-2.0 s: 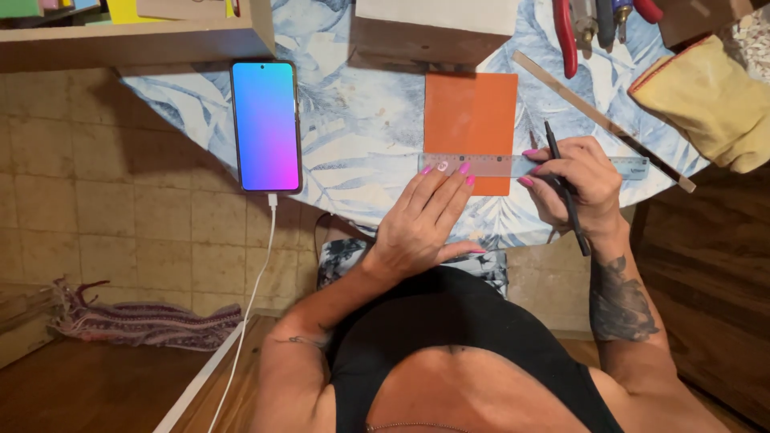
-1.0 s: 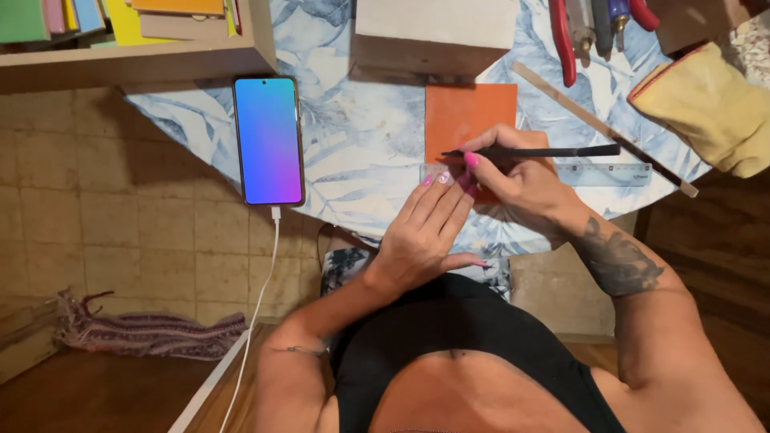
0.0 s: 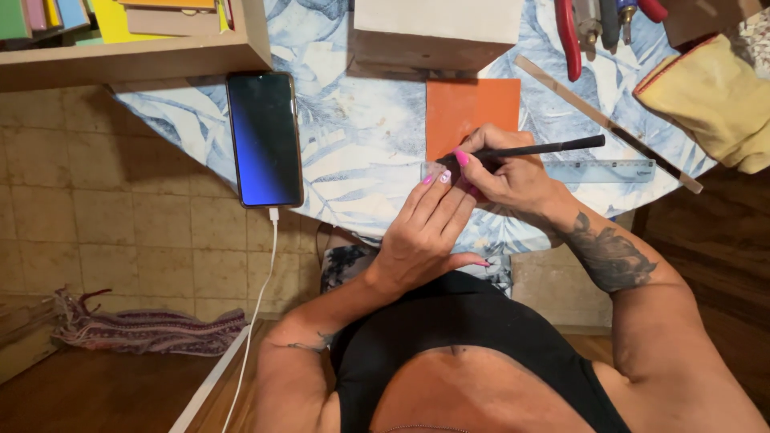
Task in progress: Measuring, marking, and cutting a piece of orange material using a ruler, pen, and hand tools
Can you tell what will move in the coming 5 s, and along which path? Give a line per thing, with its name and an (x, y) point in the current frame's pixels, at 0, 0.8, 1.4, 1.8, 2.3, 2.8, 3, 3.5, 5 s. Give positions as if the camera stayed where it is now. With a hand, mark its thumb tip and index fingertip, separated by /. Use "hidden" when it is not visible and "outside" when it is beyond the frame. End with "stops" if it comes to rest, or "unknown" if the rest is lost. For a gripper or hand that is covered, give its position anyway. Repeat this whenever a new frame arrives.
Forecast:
orange rectangular glass sheet: (469, 135) (469, 135) (469, 135) (472, 142) (474, 182) (473, 183) (466, 178) stops
clear plastic ruler: (538, 171) (538, 171) (541, 174) (565, 158) (513, 169) (524, 138) (493, 158) (482, 156) (483, 152)
black marker pen: (521, 150) (523, 150) (592, 191) (620, 178) (576, 174) (599, 168) (572, 182) (565, 183) (566, 178)
left hand: (494, 266)/(475, 190) (495, 260)/(476, 190) (505, 266)/(481, 194) (524, 268)/(526, 200) (432, 259)/(410, 243) (474, 237)/(484, 225) (445, 231)/(463, 225) (492, 251)/(478, 177) (495, 238)/(480, 172)
right hand: (458, 154)/(459, 155) (458, 153)/(460, 155) (548, 191)/(558, 155) (581, 172)/(601, 146) (529, 179)/(546, 145) (546, 160)/(571, 134) (524, 173)/(541, 158) (519, 165)/(531, 157) (526, 157)/(540, 149)

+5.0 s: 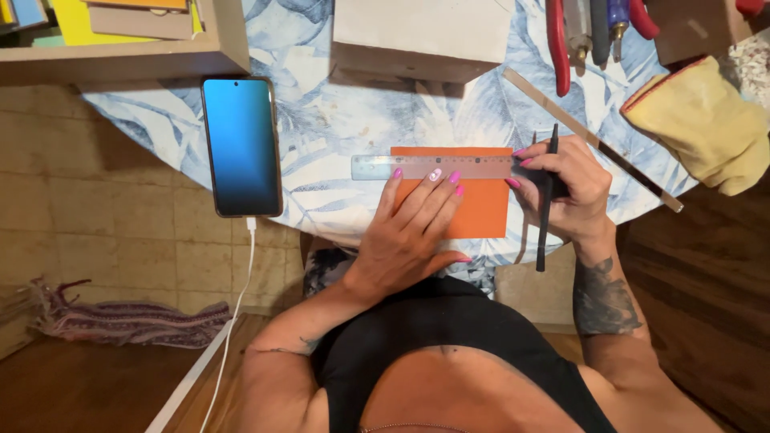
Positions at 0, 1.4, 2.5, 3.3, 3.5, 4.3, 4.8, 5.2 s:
black marker pen: (547, 198) (545, 199) (544, 198) (571, 184) (603, 184) (625, 134) (634, 137) (618, 144)
left hand: (474, 256)/(461, 190) (478, 266)/(446, 213) (480, 268)/(446, 212) (492, 277)/(460, 211) (485, 282)/(458, 212) (483, 284)/(454, 212) (480, 281)/(456, 211) (483, 273)/(458, 213)
right hand: (509, 175)/(523, 168) (506, 179)/(523, 167) (508, 177)/(523, 168) (516, 186)/(536, 153) (578, 147)/(563, 123) (567, 117)/(562, 114) (576, 132)/(566, 133) (562, 138)/(550, 142)

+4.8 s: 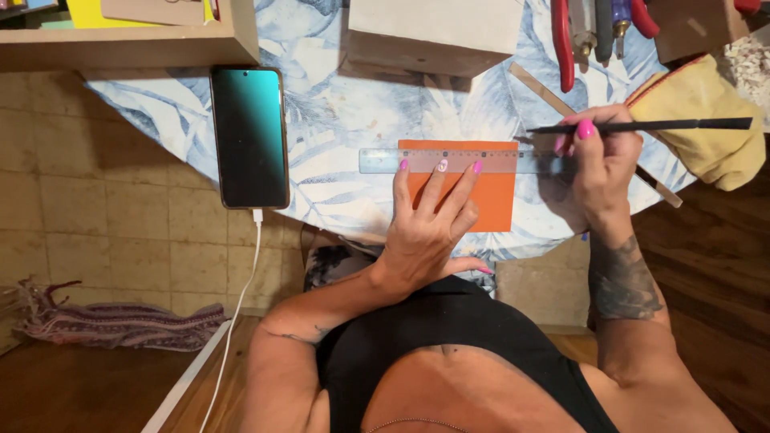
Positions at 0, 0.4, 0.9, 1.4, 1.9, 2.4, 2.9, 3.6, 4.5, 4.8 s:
black marker pen: (639, 125) (624, 133) (631, 127) (625, 139) (619, 142) (610, 155) (625, 149) (625, 154) (613, 157) (612, 156)
left hand: (487, 272)/(463, 200) (490, 263)/(466, 202) (491, 258)/(468, 200) (504, 259)/(467, 202) stops
right hand: (583, 121)/(571, 123) (569, 127)/(556, 133) (583, 123)/(562, 130) (574, 131)/(555, 137) (569, 132)/(556, 139) (571, 136)/(561, 130) (581, 133)/(567, 127) (578, 139)/(565, 138) (568, 141)/(557, 147) (565, 144)/(554, 148)

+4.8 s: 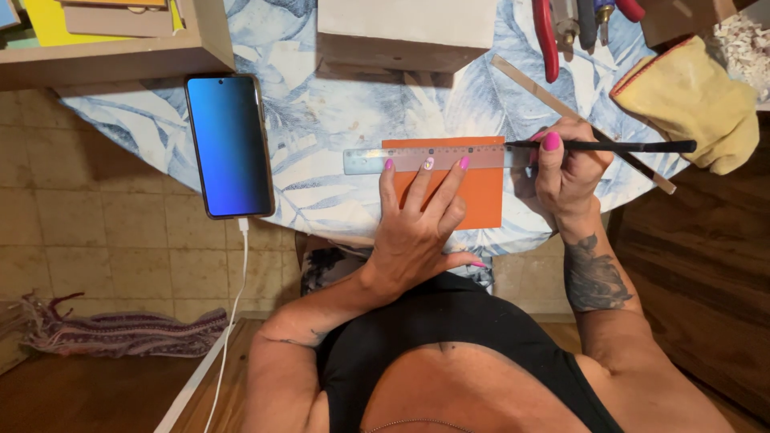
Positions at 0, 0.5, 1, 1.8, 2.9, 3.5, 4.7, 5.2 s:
clear plastic ruler: (461, 158) (461, 158) (461, 158) (461, 158) (461, 158) (461, 158) (591, 93) (579, 98)
black marker pen: (599, 146) (602, 145) (601, 144) (551, 145) (448, 139) (540, 156) (651, 228) (569, 220)
left hand: (490, 259)/(455, 200) (487, 261)/(454, 199) (489, 260)/(455, 199) (484, 261)/(452, 196) (479, 263)/(457, 196) (484, 262)/(451, 197) (431, 252)/(404, 141) (426, 247)/(388, 150)
right hand: (550, 135)/(540, 139) (553, 133)/(543, 139) (552, 130)/(540, 137) (499, 139)/(495, 143) (399, 143)/(398, 146) (478, 141)/(470, 131) (625, 169)/(653, 161) (510, 226)/(542, 193)

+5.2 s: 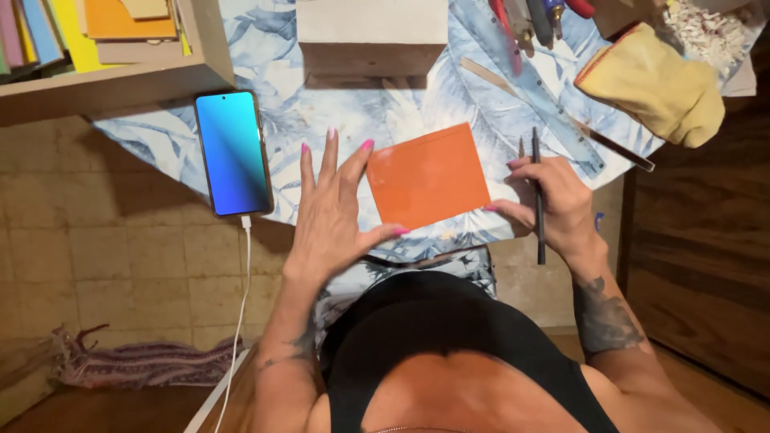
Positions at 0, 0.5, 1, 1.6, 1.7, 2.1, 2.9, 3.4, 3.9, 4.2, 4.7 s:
orange rectangular glass sheet: (428, 177) (429, 171) (434, 172) (433, 163) (431, 157) (429, 160) (429, 160) (431, 161) (436, 157) (435, 146) (429, 143)
black marker pen: (538, 196) (488, 150) (515, 115) (506, 118) stops
clear-handled glass cutter: (520, 18) (520, 18) (520, 18) (520, 18) (520, 18) (520, 18) (520, 18) (529, 8) outside (558, 78) (537, 156)
left hand: (410, 232)/(367, 145) (437, 318)/(420, 235) (407, 221)/(368, 141) (413, 215)/(368, 137) (412, 219)/(362, 145) (409, 221)/(342, 151) (426, 217)/(373, 149) (431, 213)/(372, 146) (449, 205)/(372, 144) (451, 200)/(373, 143) (410, 200)/(354, 146)
right hand: (490, 210)/(515, 177) (464, 141)/(472, 138) (518, 138)/(540, 143) (498, 177)/(511, 150) (498, 161)/(513, 136) (578, 16)/(573, 11) outside outside outside (591, 37)/(576, 39) (515, 167)/(499, 155)

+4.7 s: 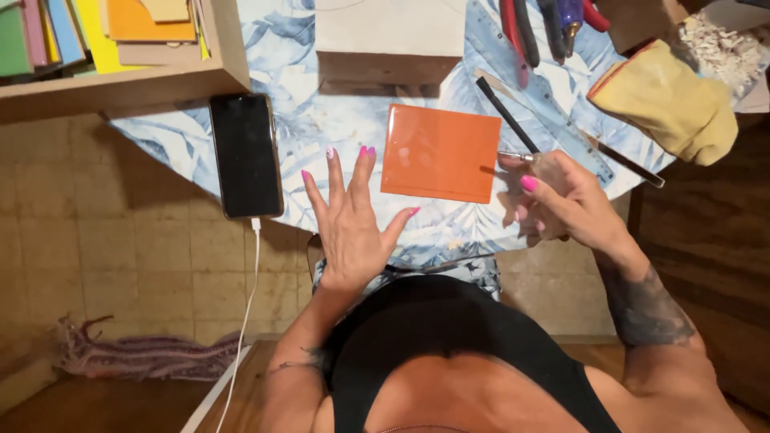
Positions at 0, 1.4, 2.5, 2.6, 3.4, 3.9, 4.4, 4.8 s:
orange rectangular glass sheet: (440, 153) (414, 137) stops
clear-handled glass cutter: (547, 168) (522, 174) (517, 172) stops
left hand: (419, 208)/(366, 153) (402, 211)/(351, 166) (395, 210)/(353, 164) stops
right hand: (525, 180)/(509, 166) (505, 182)/(506, 159) stops

